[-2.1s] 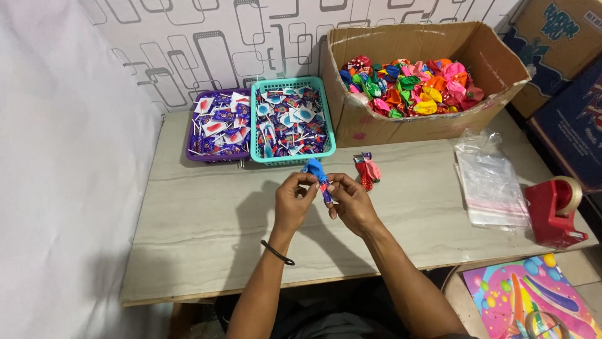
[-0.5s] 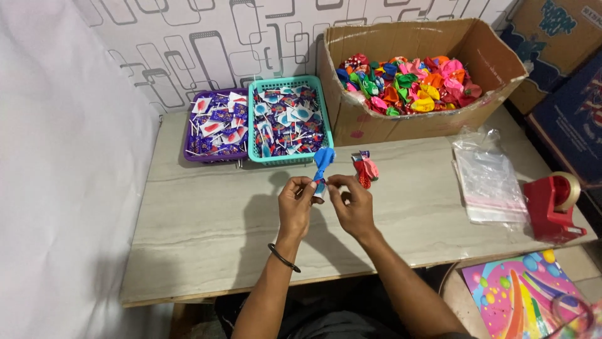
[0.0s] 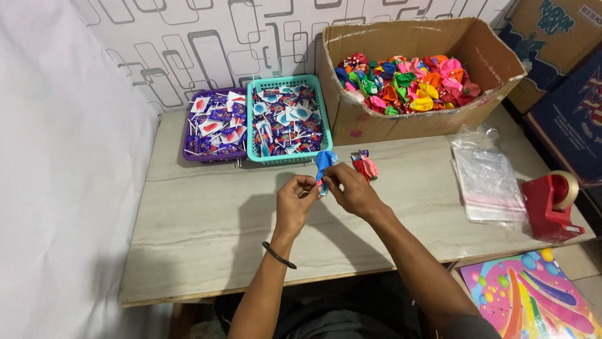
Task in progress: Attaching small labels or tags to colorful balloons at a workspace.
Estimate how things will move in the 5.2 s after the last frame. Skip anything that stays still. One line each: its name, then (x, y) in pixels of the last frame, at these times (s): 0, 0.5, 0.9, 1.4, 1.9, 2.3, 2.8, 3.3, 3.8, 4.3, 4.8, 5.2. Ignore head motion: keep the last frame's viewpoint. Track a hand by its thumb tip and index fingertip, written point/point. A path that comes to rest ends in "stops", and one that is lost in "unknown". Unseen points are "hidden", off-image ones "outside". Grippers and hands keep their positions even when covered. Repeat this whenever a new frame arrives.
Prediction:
blue balloon with candy packet: (324, 167) (319, 169) (312, 166) (315, 168) (312, 172) (318, 169) (319, 171) (326, 174) (316, 171) (314, 180) (339, 181) (339, 181)
left hand: (320, 187)/(315, 182) (313, 184)/(309, 183) (314, 180)/(309, 183) (314, 185)/(314, 178) (310, 188)/(311, 186) (315, 188)/(314, 184) (324, 194)/(322, 184) (323, 196)/(325, 188) (323, 191)/(319, 185) (312, 178)/(304, 174) (332, 188)/(337, 197) (333, 189)/(340, 199)
right hand: (324, 178)/(325, 174) (325, 185)/(321, 187) (326, 183)/(324, 181) (323, 184)/(321, 184) (322, 185)/(319, 187) (324, 187)/(323, 191) (324, 189)/(323, 188) (329, 174)/(330, 181) (322, 186)/(321, 191) (332, 192)/(333, 190) (342, 180)/(340, 186) (339, 184)/(337, 184)

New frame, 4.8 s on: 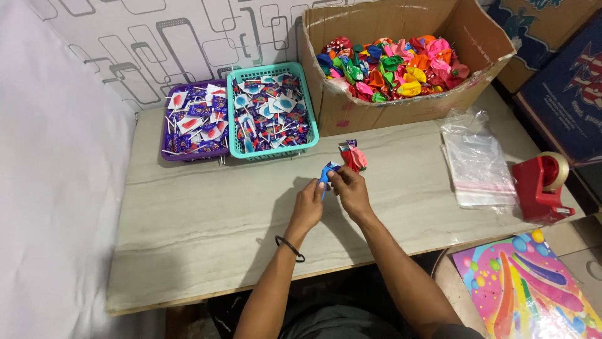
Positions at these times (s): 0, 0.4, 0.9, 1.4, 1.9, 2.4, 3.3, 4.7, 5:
blue balloon with candy packet: (327, 174) (328, 174) (341, 162) (347, 161) (348, 167) stops
orange balloon: hidden hidden hidden hidden hidden (384, 60) (276, 187) (297, 189) (297, 183)
left hand: (321, 182)/(326, 190) (322, 182)/(330, 192) (338, 165)/(335, 157) (344, 164)/(342, 155) (374, 82)/(374, 83) (375, 62)/(375, 58) (266, 183)/(268, 178) (288, 179)/(289, 173) (290, 173)/(291, 170)
right hand: (330, 172)/(329, 179) (328, 177)/(326, 176) (345, 156)/(347, 152) (349, 161)/(347, 158) (380, 77)/(375, 71) (389, 61)/(388, 58) (287, 186)/(290, 181) (314, 175)/(313, 172) (306, 183)/(309, 179)

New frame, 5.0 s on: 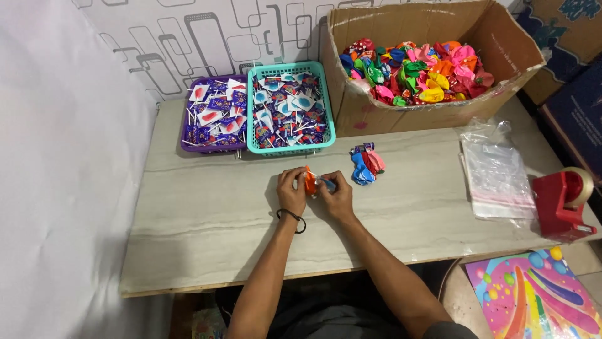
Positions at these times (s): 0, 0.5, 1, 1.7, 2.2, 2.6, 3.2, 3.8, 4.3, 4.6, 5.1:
orange balloon: (309, 182) (326, 164) (326, 179) (325, 160) (328, 170) (326, 167) (328, 165) (332, 160) (327, 159) (334, 160) (331, 145)
blue-and-white lollipop packet: (326, 185) (335, 187) (337, 194) (333, 189) (329, 193) (330, 196) (333, 193) (333, 192) (329, 192) (324, 188) (325, 182)
left hand: (303, 172)/(305, 168) (318, 170)/(315, 165) (325, 190)/(327, 186) (328, 183)/(325, 178) (327, 185)/(326, 183) (331, 187)/(329, 182) (328, 184)/(329, 184) (332, 186)/(328, 181) (329, 187)/(325, 183) (326, 179)/(322, 178) (317, 175)/(320, 169)
right hand: (318, 182)/(322, 179) (329, 185)/(326, 190) (333, 190)/(330, 194) (334, 194)/(336, 182) (335, 186)/(330, 186) (332, 186)/(333, 188) (338, 181)/(338, 182) (339, 179)/(337, 181) (331, 181)/(330, 180) (334, 182)/(330, 183) (332, 178)/(334, 173)

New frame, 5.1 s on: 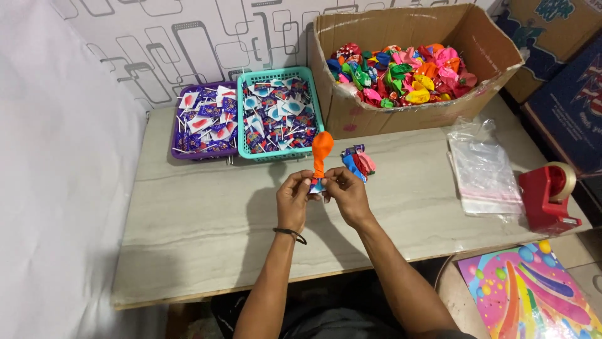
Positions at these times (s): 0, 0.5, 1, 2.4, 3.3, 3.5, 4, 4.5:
orange balloon: (322, 149) (318, 162) (315, 167) (312, 165) (307, 156) (305, 161) (317, 169) (334, 161)
left hand: (309, 179)/(312, 172) (312, 182)/(313, 177) (318, 191)/(319, 189) (320, 190)/(322, 184) (309, 182)/(309, 174) (310, 183)/(310, 177) (316, 188)/(316, 182) (314, 186)/(317, 182)
right hand: (324, 181)/(326, 176) (324, 186)/(323, 181) (327, 186)/(329, 181) (327, 184)/(324, 183) (320, 184)/(319, 177) (321, 185)/(317, 179) (322, 190)/(317, 190) (322, 189)/(324, 189)

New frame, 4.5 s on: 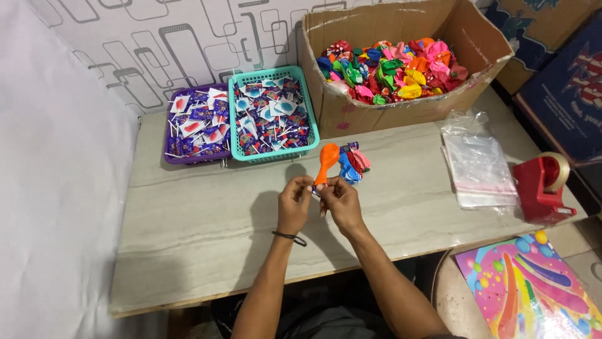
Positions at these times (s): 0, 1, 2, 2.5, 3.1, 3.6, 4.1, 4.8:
orange balloon: (327, 159) (313, 165) (313, 162) (322, 190) (333, 157) (335, 160) (340, 180) (340, 180)
blue-and-white lollipop packet: (317, 191) (318, 195) (318, 191) (337, 165) (332, 149) (330, 156) hidden hidden
left hand: (309, 186)/(311, 181) (319, 189)/(321, 187) (318, 186)/(319, 181) (321, 174)/(301, 161) (332, 172)/(335, 165) (335, 179)/(335, 163) (376, 95)/(384, 89) (376, 90)/(379, 80)
right hand: (317, 188)/(319, 188) (325, 186)/(321, 186) (319, 186)/(320, 190) (333, 171)/(336, 166) (335, 161)/(335, 155) (336, 168)/(337, 166) (393, 72)/(391, 69) (383, 82)/(379, 80)

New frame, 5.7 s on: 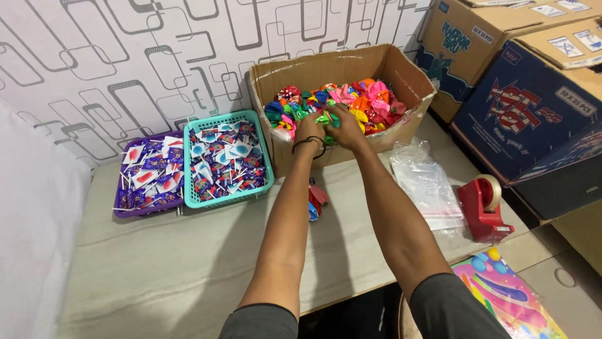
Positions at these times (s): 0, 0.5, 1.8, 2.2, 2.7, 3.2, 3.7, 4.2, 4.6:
light green balloon: (326, 120) (279, 201) (239, 227) (259, 231) (261, 230) (257, 230) (246, 231) (241, 232) (241, 225)
blue-and-white lollipop packet: hidden hidden (244, 169) (259, 180) (259, 189) (260, 206) (261, 217) (270, 217) (271, 214)
left hand: (318, 122)/(322, 116) (278, 203)/(279, 211) (236, 221)/(239, 218) (255, 212)/(259, 214) (257, 213)/(263, 213) (256, 215)/(260, 216) (257, 218)/(261, 223) (258, 218)/(261, 215) (258, 218)/(254, 213)
right hand: (325, 127)/(323, 107) (291, 192)/(289, 190) (249, 170)/(243, 167) (261, 196)/(263, 177) (253, 205)/(250, 200) (262, 210)/(258, 204) (260, 223)/(256, 215) (260, 221)/(257, 219) (260, 215)/(260, 216)

